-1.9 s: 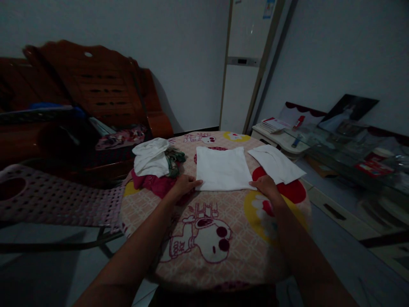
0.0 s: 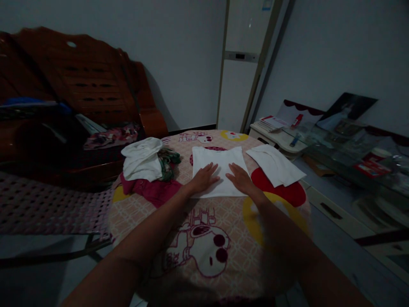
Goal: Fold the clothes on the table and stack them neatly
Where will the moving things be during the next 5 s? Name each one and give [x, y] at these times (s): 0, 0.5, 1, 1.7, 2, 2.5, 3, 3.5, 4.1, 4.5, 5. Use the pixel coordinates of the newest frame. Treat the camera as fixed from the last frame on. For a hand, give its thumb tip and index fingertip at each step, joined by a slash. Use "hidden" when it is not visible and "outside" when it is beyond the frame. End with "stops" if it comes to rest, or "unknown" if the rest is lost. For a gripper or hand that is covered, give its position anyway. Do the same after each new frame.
plain white shirt: [220, 171] [220, 171] [220, 173] [221, 174] [220, 172] [222, 168] [223, 180] stops
left hand: [218, 179]/[217, 166] [209, 166]/[209, 158] [198, 152]/[191, 145] unknown
right hand: [226, 176]/[228, 166] [229, 167]/[232, 160] [237, 156]/[238, 154] [236, 155]/[239, 153] [237, 150]/[238, 149] [259, 149]/[256, 154] [249, 175]/[250, 172] [250, 170]/[247, 170] [241, 167]/[238, 163] [244, 169]/[241, 167] [243, 173]/[243, 171]

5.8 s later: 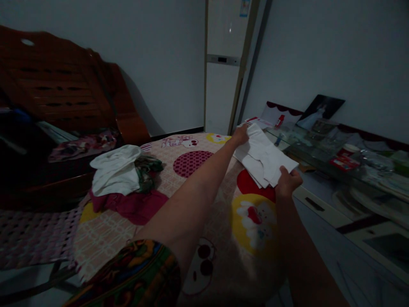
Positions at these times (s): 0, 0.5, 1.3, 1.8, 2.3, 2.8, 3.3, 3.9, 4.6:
plain white shirt: [265, 155] [265, 163] [260, 167] stops
white T-shirt with printed logo: [116, 171] [116, 171] [114, 167] [173, 161] [200, 169] [202, 170] [203, 170] [216, 174] [206, 176]
left hand: [246, 137]/[249, 128] [247, 154]/[242, 144] [129, 164]/[130, 159] [213, 173]/[213, 177] [181, 170]/[182, 169] [188, 172]/[187, 172] [179, 162]/[180, 155] [206, 185]/[212, 173] [169, 175]/[177, 168]
right hand: [282, 167]/[282, 168] [280, 174]/[284, 174] [220, 180]/[218, 181] [223, 169]/[214, 176] [232, 172]/[233, 168] [236, 170]/[236, 170] [243, 165]/[240, 164] [250, 165]/[245, 160] [237, 175]/[241, 171]

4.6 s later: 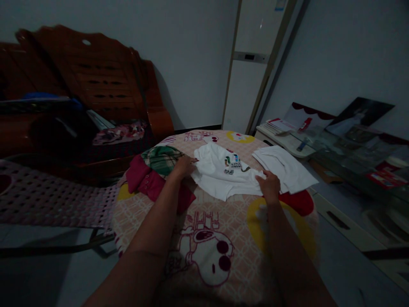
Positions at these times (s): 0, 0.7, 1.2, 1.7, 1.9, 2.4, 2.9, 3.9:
white T-shirt with printed logo: [226, 172] [228, 170] [228, 159] [219, 161] [219, 163] [221, 164] [221, 174] [221, 186]
left hand: [191, 167]/[198, 161] [198, 154]/[200, 152] [158, 118]/[161, 123] [185, 149]/[184, 146] [184, 167]/[179, 171] [188, 176]/[183, 177] [181, 178]/[179, 181] [183, 190]/[183, 190]
right hand: [256, 176]/[260, 172] [265, 171]/[264, 170] [321, 146]/[317, 137] [254, 155]/[253, 157] [252, 174]/[259, 182] [254, 179]/[257, 182] [264, 182]/[264, 184] [264, 188]/[265, 189]

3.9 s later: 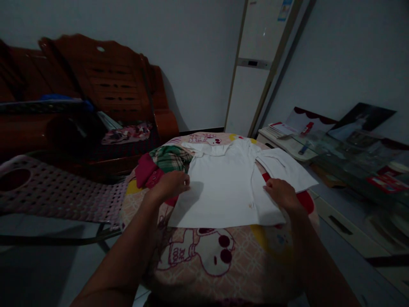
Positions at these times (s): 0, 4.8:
white T-shirt with printed logo: [224, 185] [236, 183]
left hand: [188, 188]/[187, 188] [240, 162]/[240, 156]
right hand: [265, 188]/[266, 190] [246, 192]/[251, 197]

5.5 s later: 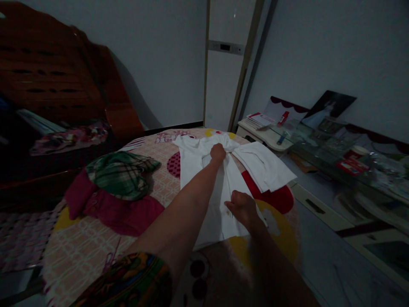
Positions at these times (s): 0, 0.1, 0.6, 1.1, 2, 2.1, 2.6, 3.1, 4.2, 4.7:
right hand: [227, 201]/[232, 202] [231, 203]/[232, 202] [235, 206]/[232, 206] [229, 202]/[229, 205] unknown

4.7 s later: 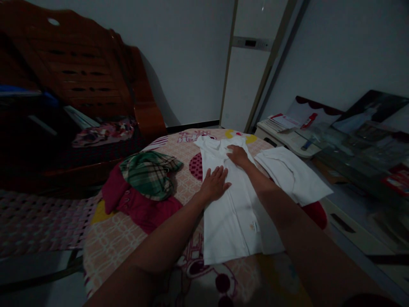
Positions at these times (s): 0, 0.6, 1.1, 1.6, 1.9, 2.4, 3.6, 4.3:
white T-shirt with printed logo: [236, 197] [238, 191] [235, 191] [236, 189] [234, 175] [231, 169] [226, 211] [230, 214]
left hand: [229, 183]/[227, 170] [230, 192]/[227, 177] [239, 257]/[240, 225] [228, 244]/[240, 233] [213, 187]/[226, 185] [216, 201]/[221, 195] [212, 169]/[214, 164] unknown
right hand: [229, 155]/[227, 150] [273, 197]/[268, 194] [266, 238]/[260, 227] [273, 232]/[263, 227] [273, 187]/[265, 180] [254, 198]/[247, 195] [230, 163]/[228, 161] [238, 177]/[235, 179]

